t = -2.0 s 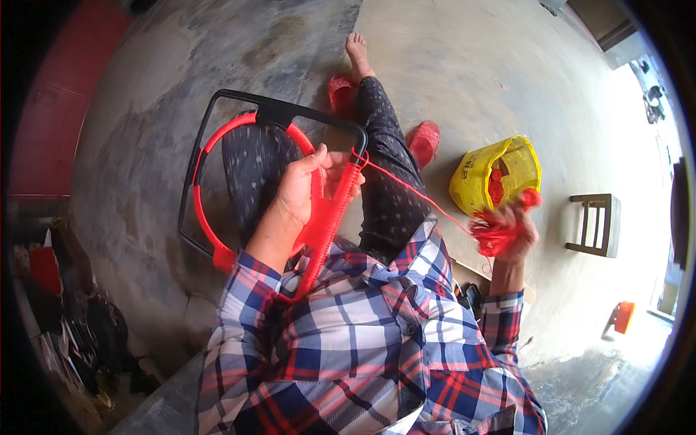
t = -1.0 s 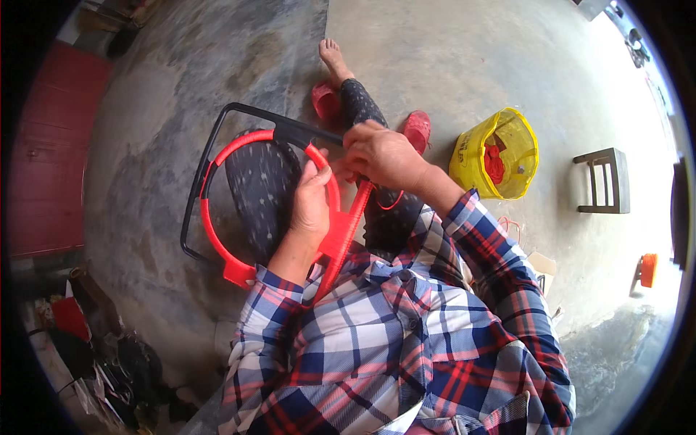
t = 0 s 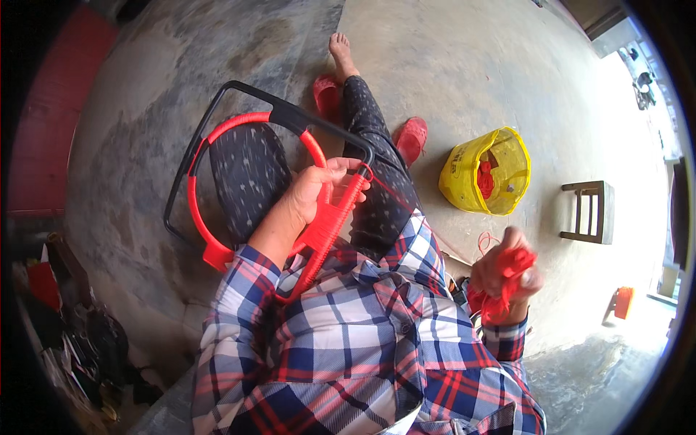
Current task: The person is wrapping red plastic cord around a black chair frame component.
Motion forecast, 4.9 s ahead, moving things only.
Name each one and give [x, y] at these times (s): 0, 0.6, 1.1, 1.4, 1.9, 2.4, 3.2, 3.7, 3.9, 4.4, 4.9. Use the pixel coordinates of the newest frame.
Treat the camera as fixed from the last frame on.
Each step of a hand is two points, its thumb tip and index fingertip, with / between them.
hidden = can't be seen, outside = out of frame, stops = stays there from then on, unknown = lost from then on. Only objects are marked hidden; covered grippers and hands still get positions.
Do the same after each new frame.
bundle of red plastic cord: [500, 281] [389, 233] [356, 149] [378, 145] [417, 208] [459, 242] [382, 159] [389, 173] [482, 227] [408, 198] [563, 210]
left hand: [341, 167]/[358, 165] [340, 163]/[359, 173] [348, 165]/[369, 177] [345, 163]/[365, 175] [336, 161]/[357, 171] [325, 159]/[344, 162] [333, 159]/[345, 149] [337, 162]/[359, 163] [341, 167]/[359, 170] [350, 176]/[368, 174] [340, 162]/[359, 174]
right hand: [527, 274]/[510, 252] [397, 220]/[383, 205] [360, 161]/[355, 134] [404, 146]/[408, 132] [431, 217]/[424, 202] [481, 223]/[472, 223] [381, 152]/[388, 133] [420, 179]/[413, 163] [514, 202]/[503, 172] [394, 190]/[394, 183] [575, 206]/[568, 196]

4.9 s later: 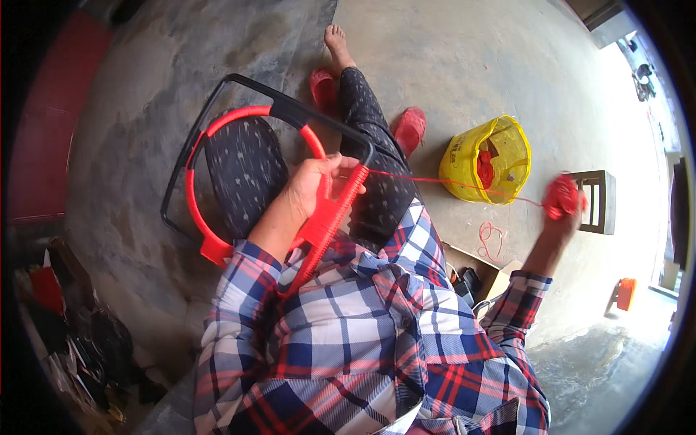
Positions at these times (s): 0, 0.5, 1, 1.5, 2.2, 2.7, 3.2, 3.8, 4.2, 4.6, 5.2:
black chair frame partly wrapped in red cord: [268, 176] [280, 176] [282, 171] [278, 171] [277, 174] [270, 178] [269, 179] [273, 177] [278, 172] [281, 172] [269, 178]
bundle of red plastic cord: [563, 198] [397, 201] [371, 164] [407, 149] [426, 191] [437, 226] [412, 136] [339, 139] [432, 180] [400, 196] [558, 232]
left hand: [338, 154]/[357, 165] [346, 160]/[366, 168] [351, 159]/[370, 170] [348, 156]/[367, 167] [337, 157]/[360, 167] [323, 154]/[351, 154] [309, 147]/[324, 144] [322, 151]/[352, 150] [346, 165]/[366, 167] [351, 166]/[373, 175] [327, 156]/[351, 159]
right hand: [575, 194]/[568, 184] [389, 195]/[383, 157] [376, 162]/[371, 119] [421, 160]/[424, 150] [420, 180]/[417, 180] [420, 228]/[425, 234] [413, 151]/[411, 136] [375, 172]/[376, 161] [459, 187]/[461, 186] [408, 188]/[407, 180] [576, 206]/[568, 210]

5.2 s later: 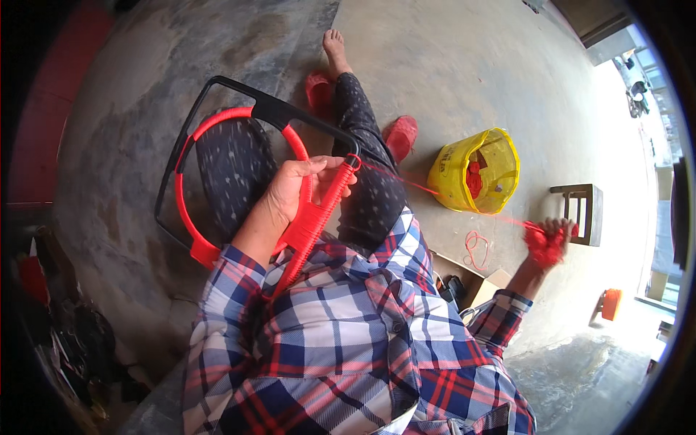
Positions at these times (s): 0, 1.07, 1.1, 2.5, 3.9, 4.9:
black chair frame partly wrapped in red cord: [259, 178] [271, 177] [271, 177] [324, 51] [411, 143] [392, 129]
bundle of red plastic cord: [547, 241] [387, 216] [387, 216] [456, 224] [572, 251] [400, 138]
left hand: [320, 159]/[344, 164] [335, 168]/[350, 174] [335, 169]/[349, 176] [361, 60]/[345, 96] [402, 201]/[428, 179] [388, 114]/[379, 124]
right hand: [565, 217]/[558, 220] [376, 226]/[376, 218] [374, 227]/[374, 219] [479, 209]/[471, 195] [603, 246]/[606, 231] [412, 160]/[423, 139]

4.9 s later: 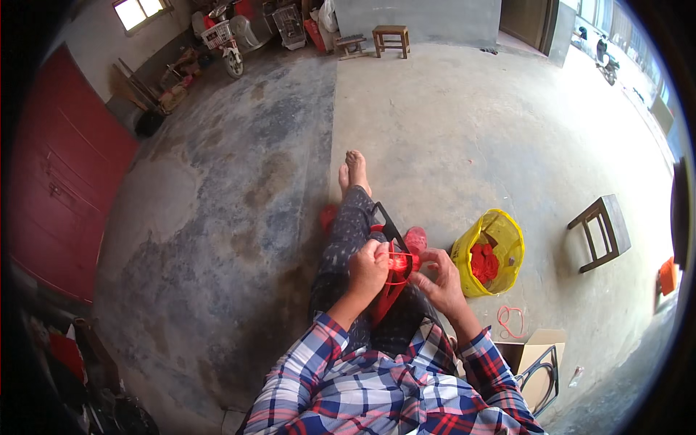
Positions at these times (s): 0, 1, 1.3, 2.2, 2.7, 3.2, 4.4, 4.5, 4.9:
black chair frame partly wrapped in red cord: [389, 261] [389, 275] [394, 274] stops
bundle of red plastic cord: [400, 263] [480, 340] [454, 316] [421, 267] [474, 306] [431, 295] [421, 271] [409, 266] [421, 270]
left hand: [389, 247]/[385, 255] [396, 271]/[398, 266] [414, 301]/[413, 295] [395, 265]/[398, 258] [408, 277]/[412, 275] [410, 278]/[412, 274] [397, 252]/[402, 260] [398, 254]/[399, 263] [409, 253]/[409, 262]
right hand: [413, 277]/[419, 257] [475, 335]/[474, 331] [463, 301]/[440, 311] [445, 275]/[448, 272] [479, 279]/[478, 278] [419, 287]/[418, 287] [425, 279]/[423, 268] [411, 276]/[412, 264] [424, 280]/[429, 262]

